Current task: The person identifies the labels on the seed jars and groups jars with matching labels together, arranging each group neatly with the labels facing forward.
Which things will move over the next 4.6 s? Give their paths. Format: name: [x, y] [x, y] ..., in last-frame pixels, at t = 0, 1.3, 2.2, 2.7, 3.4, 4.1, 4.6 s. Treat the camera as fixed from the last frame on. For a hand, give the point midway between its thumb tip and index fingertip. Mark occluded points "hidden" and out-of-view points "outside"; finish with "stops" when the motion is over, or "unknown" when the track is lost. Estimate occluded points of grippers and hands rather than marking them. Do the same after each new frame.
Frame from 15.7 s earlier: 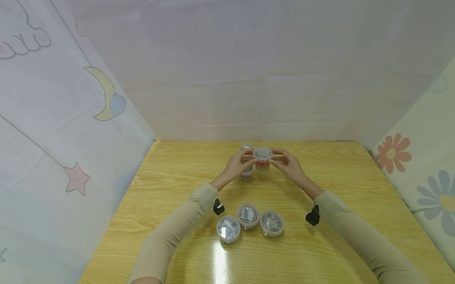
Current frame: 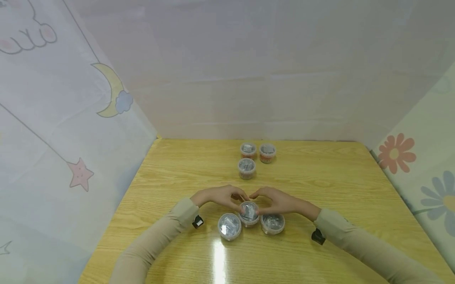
clear lidded seed jar with red label: [249, 214] [248, 212] [248, 212] [248, 210] [249, 203] [251, 198] [250, 197]
left hand: [251, 208] [249, 209] [248, 211] [249, 208] [250, 200] [254, 195] [255, 195]
right hand: [258, 207] [257, 212] [256, 212] [256, 209] [257, 202] [259, 196] [259, 195]

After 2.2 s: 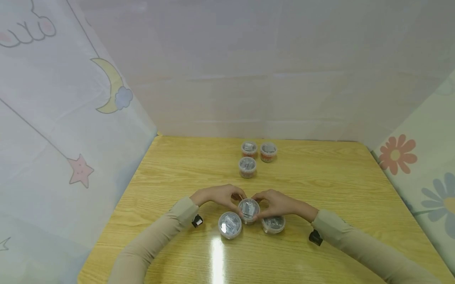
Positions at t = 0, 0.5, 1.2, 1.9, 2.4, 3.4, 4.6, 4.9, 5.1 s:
clear lidded seed jar with red label: [249, 211] [249, 209] [250, 202] [252, 197] [251, 196] [253, 188] [250, 186] stops
left hand: [249, 210] [249, 207] [251, 199] [255, 194] [256, 194] [256, 185] [252, 180] stops
right hand: [257, 212] [257, 208] [258, 202] [260, 196] [260, 194] [260, 186] [259, 181] stops

